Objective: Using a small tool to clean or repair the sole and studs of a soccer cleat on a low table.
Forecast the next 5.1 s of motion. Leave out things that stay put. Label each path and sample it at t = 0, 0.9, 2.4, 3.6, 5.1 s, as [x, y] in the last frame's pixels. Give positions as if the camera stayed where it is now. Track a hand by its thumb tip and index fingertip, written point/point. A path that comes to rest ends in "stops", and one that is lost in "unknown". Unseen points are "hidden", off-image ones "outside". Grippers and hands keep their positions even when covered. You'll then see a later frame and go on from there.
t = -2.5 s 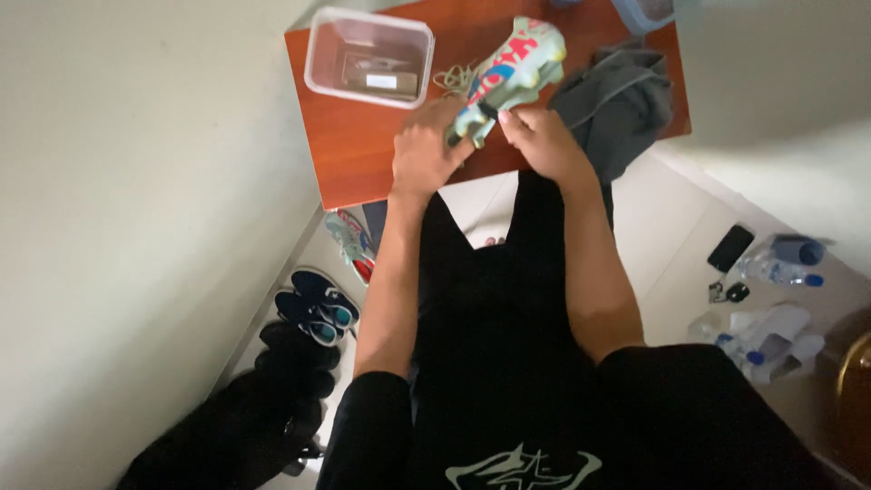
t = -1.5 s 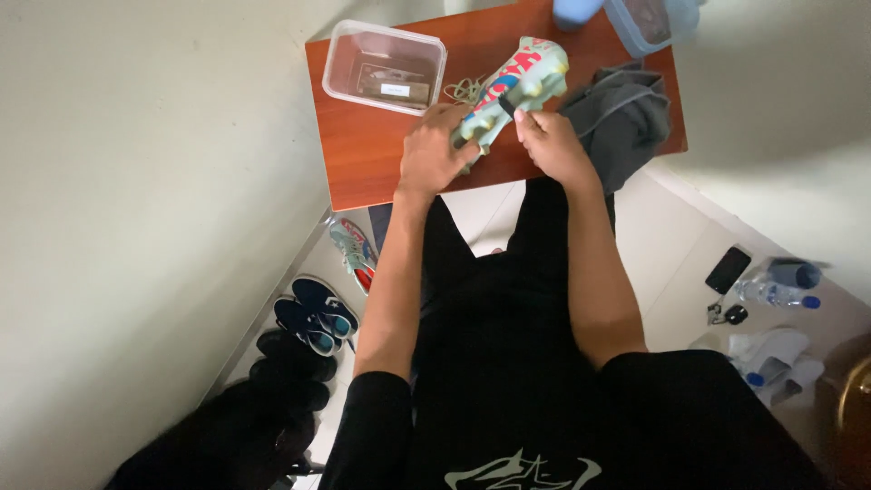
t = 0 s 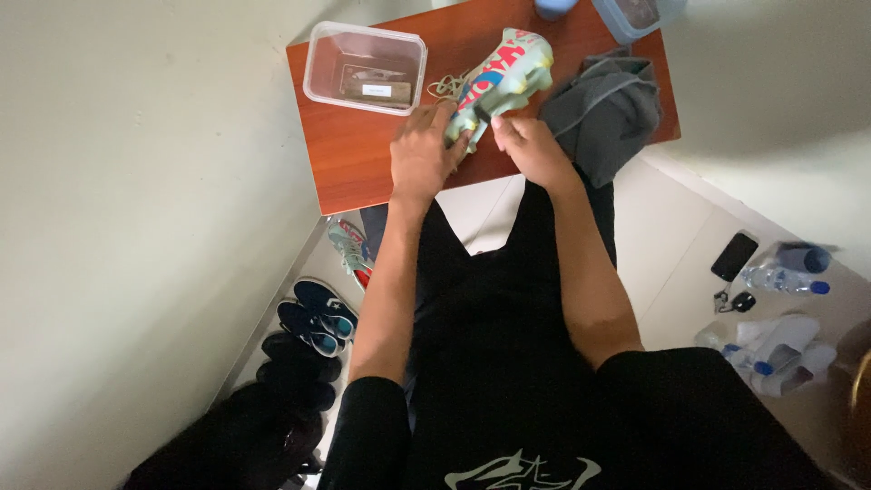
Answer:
small black cleaning brush: [494, 124] [490, 130] [517, 108] [510, 114] [518, 108]
right hand: [493, 116]/[502, 150] [490, 127]/[501, 149] [520, 102]/[516, 134] [509, 112]/[509, 139] [520, 106]/[521, 134]

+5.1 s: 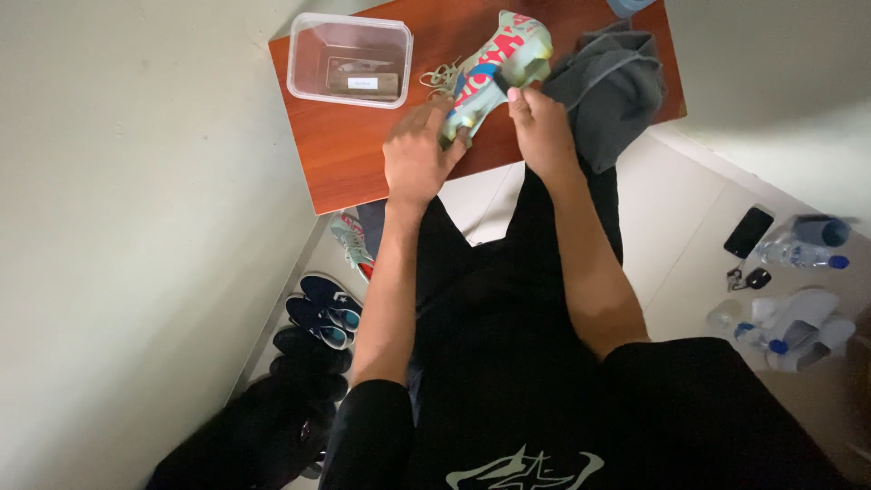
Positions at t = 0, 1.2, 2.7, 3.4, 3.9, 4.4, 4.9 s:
small black cleaning brush: [512, 94] [497, 111] [507, 98] [515, 93] [505, 97] [488, 119] [507, 101]
right hand: [513, 92]/[517, 121] [497, 107]/[502, 134] [508, 99]/[511, 124] [517, 88]/[512, 120] [508, 97]/[508, 128] [490, 118]/[498, 145] [508, 95]/[509, 127]

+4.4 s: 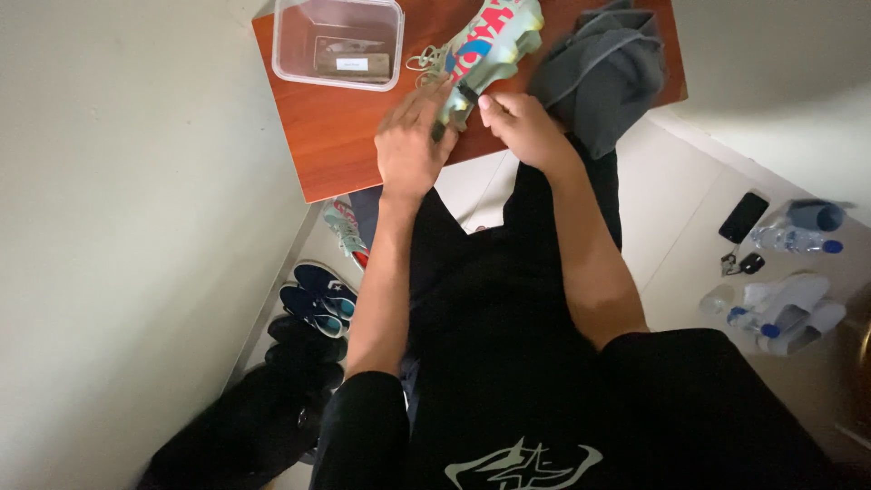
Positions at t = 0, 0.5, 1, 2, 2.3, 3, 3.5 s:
small black cleaning brush: [482, 103] [502, 84] [511, 73] [509, 75] [494, 92] [511, 70] [505, 70]
right hand: [484, 102]/[493, 130] [503, 78]/[504, 111] [516, 73]/[510, 98] [516, 95]/[501, 75] [509, 110]/[493, 112] [516, 95]/[508, 103] [515, 79]/[502, 102]

